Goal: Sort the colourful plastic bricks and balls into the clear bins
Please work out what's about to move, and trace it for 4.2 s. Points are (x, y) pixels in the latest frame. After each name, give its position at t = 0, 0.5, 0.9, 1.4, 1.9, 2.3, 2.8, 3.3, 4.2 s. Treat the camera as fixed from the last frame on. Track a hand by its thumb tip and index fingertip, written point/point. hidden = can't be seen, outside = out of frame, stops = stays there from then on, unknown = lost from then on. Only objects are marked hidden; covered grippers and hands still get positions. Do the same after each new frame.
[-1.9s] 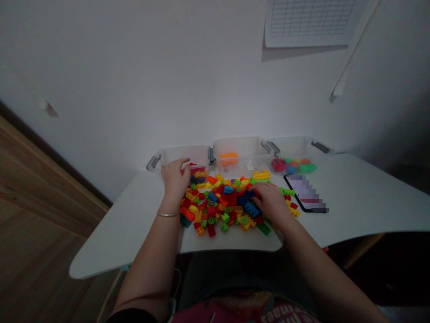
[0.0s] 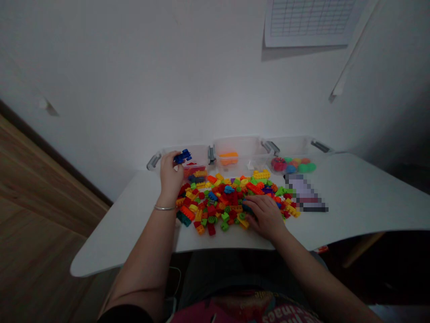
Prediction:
dark blue plastic block: (182, 157) (190, 162) (183, 169) (175, 178) stops
small light blue piece: (228, 189) (228, 189) (228, 189) (228, 187) (227, 185) (222, 187) (233, 193) (292, 149) (282, 170)
left hand: (179, 166)/(181, 154) (186, 162)/(190, 162) (191, 163)/(195, 159) (229, 194)/(235, 189) (227, 189)/(230, 178) (223, 192)/(224, 179) (231, 198)/(237, 187) (222, 199)/(221, 187) (218, 200)/(222, 193)
right hand: (246, 212)/(243, 203) (244, 219)/(239, 207) (243, 217)/(238, 206) (244, 218)/(240, 207) (246, 216)/(242, 206) (248, 210)/(245, 200) (236, 197)/(234, 193) (292, 151)/(294, 151) (276, 164)/(273, 160)

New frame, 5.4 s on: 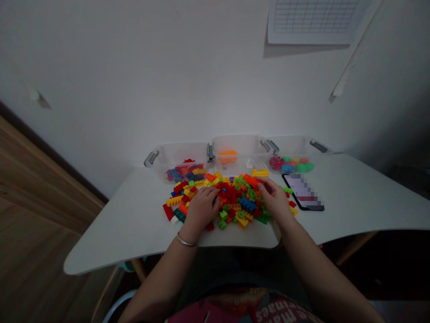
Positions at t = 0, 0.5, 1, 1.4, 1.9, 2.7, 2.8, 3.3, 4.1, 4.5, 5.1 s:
long orange brick: (251, 181) (233, 192) (232, 196) (234, 193) (258, 149) (248, 165) stops
small lime green brick: hidden hidden hidden hidden hidden hidden hidden (218, 197) (221, 197) (237, 176) (245, 155)
right hand: (257, 183)/(253, 179) (240, 197)/(237, 190) (237, 199)/(232, 192) (238, 198)/(235, 190) (264, 152)/(260, 147) (247, 157)/(245, 152) (248, 157)/(245, 150) (224, 195)/(221, 187) (223, 197)/(221, 194) (237, 179)/(236, 174) (247, 153)/(244, 153)

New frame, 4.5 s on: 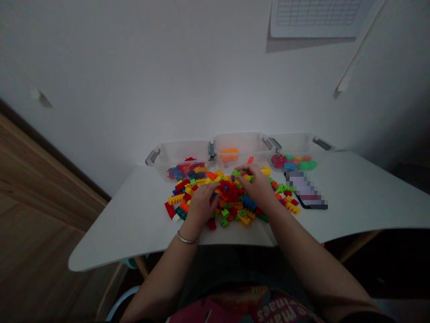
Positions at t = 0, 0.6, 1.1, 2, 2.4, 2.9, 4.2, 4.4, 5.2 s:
small lime green brick: (237, 172) (246, 152) (247, 157) (240, 166) stops
large yellow block: (265, 171) (265, 171) (265, 171) (265, 171) (265, 171) (257, 172) (229, 185) (227, 186) (201, 159)
left hand: (219, 194)/(220, 186) (216, 195)/(221, 192) (216, 196)/(221, 192) (215, 195)/(220, 192) (215, 195)/(221, 192) (215, 195)/(220, 192) (220, 186)/(222, 179) (223, 188)/(222, 182) (192, 165)/(188, 161)
right hand: (237, 176)/(236, 171) (248, 150)/(244, 150) (247, 150)/(248, 154) (266, 157)/(265, 158) (263, 171)/(266, 164) (262, 171)/(264, 166) (241, 195)/(236, 194) (242, 195)/(236, 194) (245, 204)/(241, 192)

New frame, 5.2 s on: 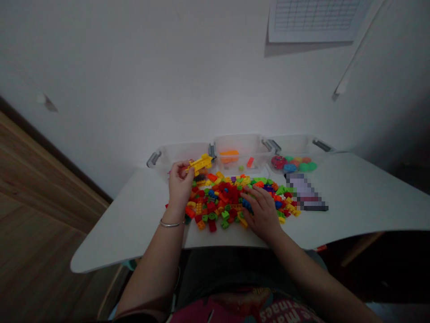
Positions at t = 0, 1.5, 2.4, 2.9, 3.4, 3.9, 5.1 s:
large yellow block: (202, 163) hidden (176, 174) stops
large red block: (229, 193) (229, 193) (229, 193) (230, 194) (227, 194) (226, 192) (188, 166)
left hand: (193, 169)/(188, 165) (190, 165)/(191, 158) (227, 198)/(230, 193) (222, 194)/(224, 193) (219, 190)/(219, 184) (217, 185)/(218, 180) (182, 163)/(185, 161)

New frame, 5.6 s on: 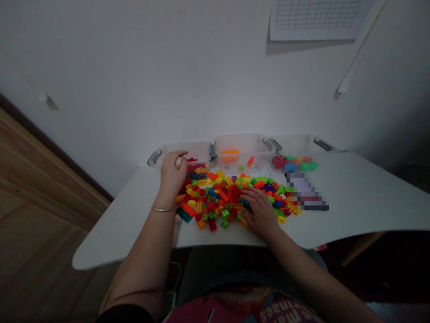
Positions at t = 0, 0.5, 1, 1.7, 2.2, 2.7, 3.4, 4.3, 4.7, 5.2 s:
small dark plastic piece: hidden hidden hidden hidden hidden hidden (230, 196) (292, 141) (284, 155) hidden
left hand: (184, 159)/(188, 154) (221, 202)/(226, 196) (215, 195)/(217, 188) (212, 199)/(213, 187) (210, 195)/(211, 190) (209, 195)/(210, 193) (230, 199)/(233, 192) (215, 192)/(217, 186) stops
right hand: (244, 208)/(238, 196) (245, 209)/(240, 196) (246, 207)/(241, 196) (243, 208)/(237, 200) (242, 208)/(236, 200) (241, 209)/(235, 200) (238, 203)/(231, 196) (290, 144)/(290, 139) (287, 151)/(285, 154) (273, 162)/(268, 160)

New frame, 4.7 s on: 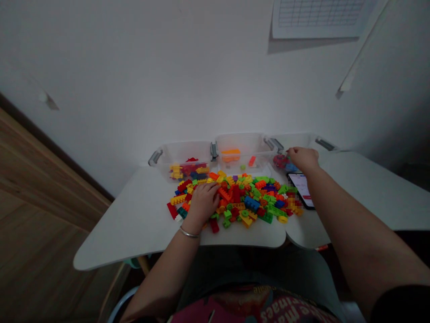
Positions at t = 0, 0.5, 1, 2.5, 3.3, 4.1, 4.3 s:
long blue brick: (251, 204) (251, 204) (253, 202) (268, 151) (257, 163) stops
right hand: (291, 150)/(289, 154) (278, 162)/(273, 160) (254, 208)/(249, 196) (267, 155)/(271, 149) (253, 150)/(254, 156) (241, 191)/(232, 188) (241, 195)/(230, 191)

